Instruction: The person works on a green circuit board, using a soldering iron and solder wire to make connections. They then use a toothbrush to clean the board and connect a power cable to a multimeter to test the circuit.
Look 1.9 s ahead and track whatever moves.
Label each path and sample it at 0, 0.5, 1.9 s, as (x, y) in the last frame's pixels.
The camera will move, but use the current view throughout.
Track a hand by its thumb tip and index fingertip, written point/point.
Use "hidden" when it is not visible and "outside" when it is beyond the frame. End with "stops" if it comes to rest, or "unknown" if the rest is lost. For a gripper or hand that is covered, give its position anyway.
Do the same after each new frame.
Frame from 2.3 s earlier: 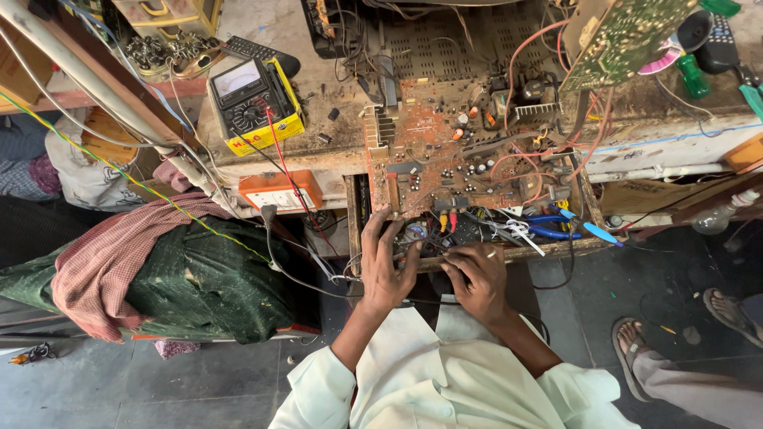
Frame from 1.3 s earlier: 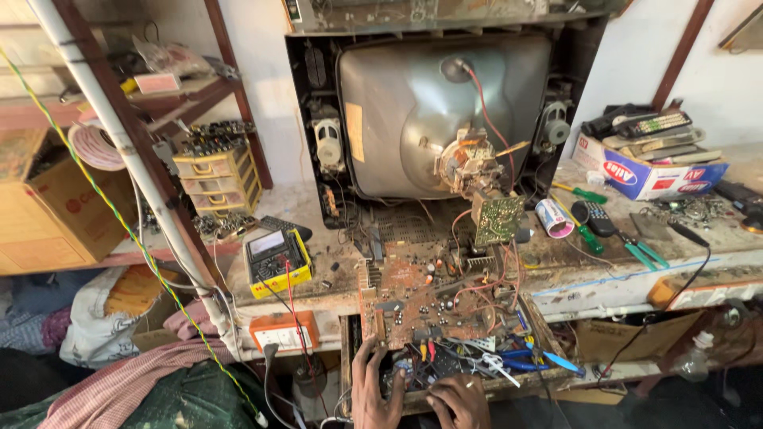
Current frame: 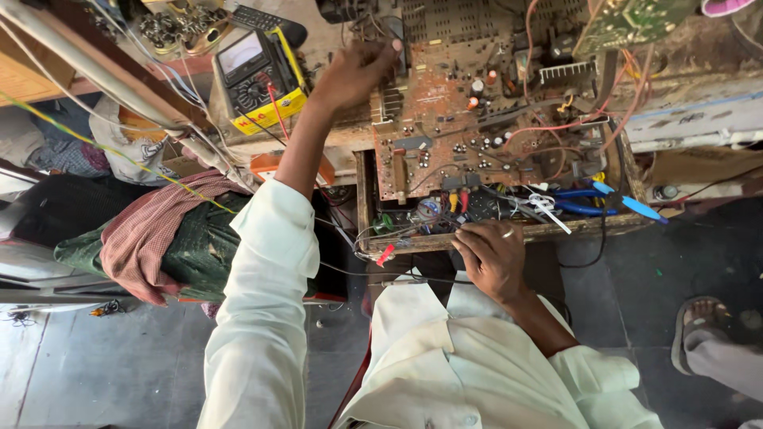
left hand: (405, 38)/(399, 57) (390, 23)/(386, 8) (339, 94)/(340, 70)

